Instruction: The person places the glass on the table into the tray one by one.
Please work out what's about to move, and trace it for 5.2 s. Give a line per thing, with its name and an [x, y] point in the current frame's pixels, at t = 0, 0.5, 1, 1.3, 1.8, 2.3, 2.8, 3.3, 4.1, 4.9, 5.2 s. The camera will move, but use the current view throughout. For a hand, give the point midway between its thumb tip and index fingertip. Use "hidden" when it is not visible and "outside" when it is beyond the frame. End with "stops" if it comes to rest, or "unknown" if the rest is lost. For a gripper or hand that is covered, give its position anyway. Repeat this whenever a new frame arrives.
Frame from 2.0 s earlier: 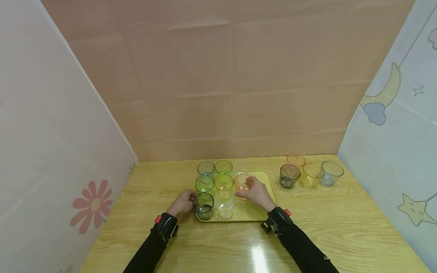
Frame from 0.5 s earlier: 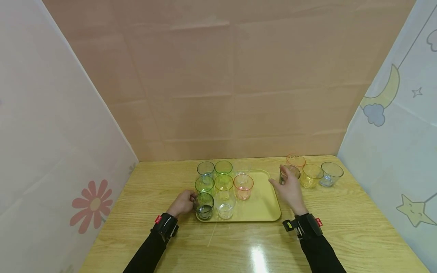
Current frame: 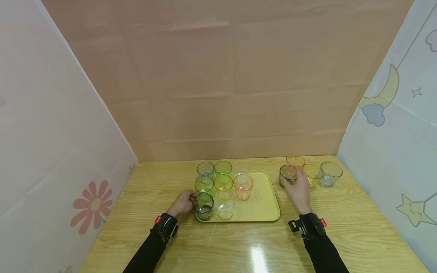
dark gray glass: [288, 175] [286, 175] [282, 175] [281, 176] [281, 176] [277, 179] [272, 183] [268, 187] [261, 198] [250, 204] [250, 204]
right hand: [293, 173] [292, 173] [289, 172] [288, 173] [286, 173] [280, 175] [273, 181] [267, 187] [261, 202] [251, 208] [251, 208]

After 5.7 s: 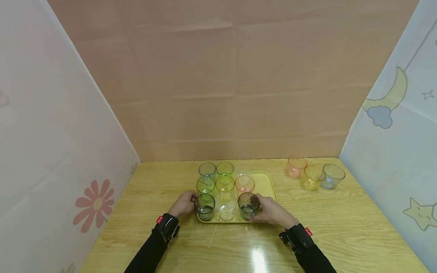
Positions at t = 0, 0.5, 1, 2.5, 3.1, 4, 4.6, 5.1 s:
yellow glass: [313, 179] [313, 179] [313, 179] [314, 177] [311, 178] [303, 177] [286, 174] [273, 172]
right hand: [254, 215] [254, 214] [272, 197] [323, 176] [320, 175] [309, 176] [288, 173] [274, 170]

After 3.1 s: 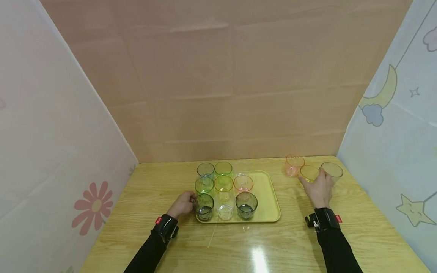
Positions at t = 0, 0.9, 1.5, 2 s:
yellow glass: [308, 177] [300, 176] [283, 173] [271, 171]
right hand: [317, 173] [306, 175] [286, 172] [272, 169]

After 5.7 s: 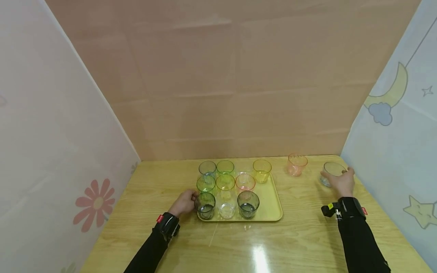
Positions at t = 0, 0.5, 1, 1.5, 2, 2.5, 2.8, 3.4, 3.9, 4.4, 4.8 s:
pale blue glass: [333, 174] [331, 174] [327, 172] [319, 172] [297, 174] [283, 177] [276, 182] [267, 187] stops
right hand: [344, 169] [340, 167] [338, 165] [326, 164] [302, 169] [285, 175] [277, 180] [267, 189] [267, 189] [272, 186] [281, 186]

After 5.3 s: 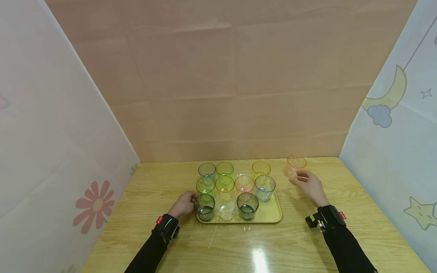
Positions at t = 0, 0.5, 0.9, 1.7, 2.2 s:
right hand: [299, 176] [308, 169] [307, 165] [304, 162] [300, 162]

